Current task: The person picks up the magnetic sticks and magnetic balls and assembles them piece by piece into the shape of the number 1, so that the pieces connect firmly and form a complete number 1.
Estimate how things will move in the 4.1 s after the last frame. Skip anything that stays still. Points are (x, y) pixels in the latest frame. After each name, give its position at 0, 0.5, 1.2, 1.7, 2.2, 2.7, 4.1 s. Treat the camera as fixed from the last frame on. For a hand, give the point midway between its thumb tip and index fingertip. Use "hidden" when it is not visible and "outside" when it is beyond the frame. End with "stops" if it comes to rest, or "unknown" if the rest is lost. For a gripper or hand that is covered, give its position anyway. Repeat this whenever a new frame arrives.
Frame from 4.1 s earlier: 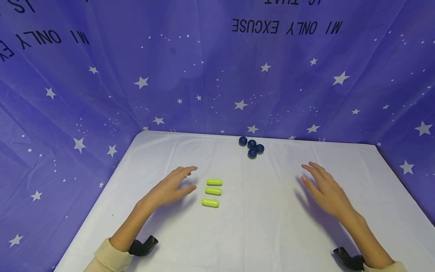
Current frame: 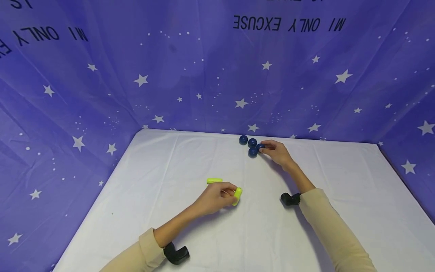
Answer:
yellow-green magnetic stick: (237, 196) (245, 197) (254, 193) (257, 187) (259, 183) (261, 178) (266, 172)
dark blue magnetic ball: (260, 147) (261, 147) (263, 150) (263, 152) (264, 153) (263, 155) (265, 158)
left hand: (237, 197) (246, 198) (254, 193) (257, 188) (260, 184) (261, 178) (266, 173)
right hand: (260, 147) (262, 147) (264, 147) (264, 150) (265, 152) (264, 154) (266, 158)

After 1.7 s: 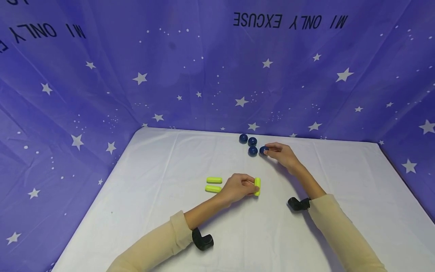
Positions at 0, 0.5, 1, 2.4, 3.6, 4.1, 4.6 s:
yellow-green magnetic stick: (257, 187) (259, 182) (261, 177) (266, 171) (269, 170) stops
left hand: (257, 187) (260, 183) (261, 177) (266, 172) (268, 171) (260, 163) (252, 151)
right hand: (264, 149) (265, 151) (264, 153) (266, 157) stops

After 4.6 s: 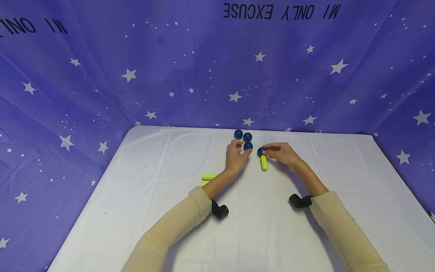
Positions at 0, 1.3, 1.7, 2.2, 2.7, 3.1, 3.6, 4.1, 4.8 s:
dark blue magnetic ball: (248, 147) (249, 147) (250, 151) (256, 161) (265, 173) stops
left hand: (247, 147) (248, 146) (250, 149) (257, 161) (266, 173) stops

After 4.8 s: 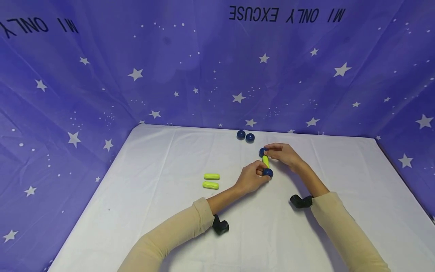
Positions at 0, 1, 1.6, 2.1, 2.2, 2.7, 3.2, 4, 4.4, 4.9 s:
yellow-green magnetic stick: (211, 185) (211, 185) (211, 185) (211, 185) (211, 185) (212, 186) (216, 186) (250, 191) (261, 189) (269, 187)
left hand: (268, 174) (268, 175) (256, 176) (220, 182) (215, 185) (211, 187) (215, 189) (250, 193) (262, 191) (270, 190)
right hand: (264, 150) (269, 171) stops

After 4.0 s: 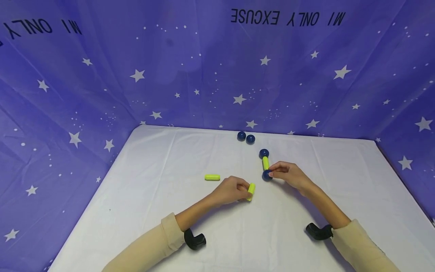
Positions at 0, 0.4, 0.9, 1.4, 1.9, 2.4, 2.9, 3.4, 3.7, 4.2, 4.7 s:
yellow-green magnetic stick: (251, 192) (262, 190) (269, 188) stops
left hand: (250, 194) (262, 192) (271, 192) (272, 191) (272, 191) (272, 191) (271, 191) (271, 190) (271, 190) (271, 189) (268, 183)

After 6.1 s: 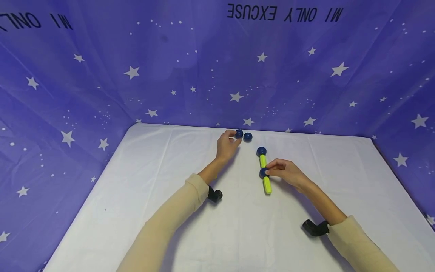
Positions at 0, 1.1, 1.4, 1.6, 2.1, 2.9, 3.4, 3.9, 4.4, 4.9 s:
dark blue magnetic ball: (239, 134) (239, 134) (238, 134) (238, 133) (238, 137) (249, 160) (258, 181) (264, 195) (267, 198) (269, 199)
left hand: (238, 136) (237, 132) (238, 132) (238, 133) (237, 138) (249, 162) (258, 183) (264, 197) (267, 201) (269, 202)

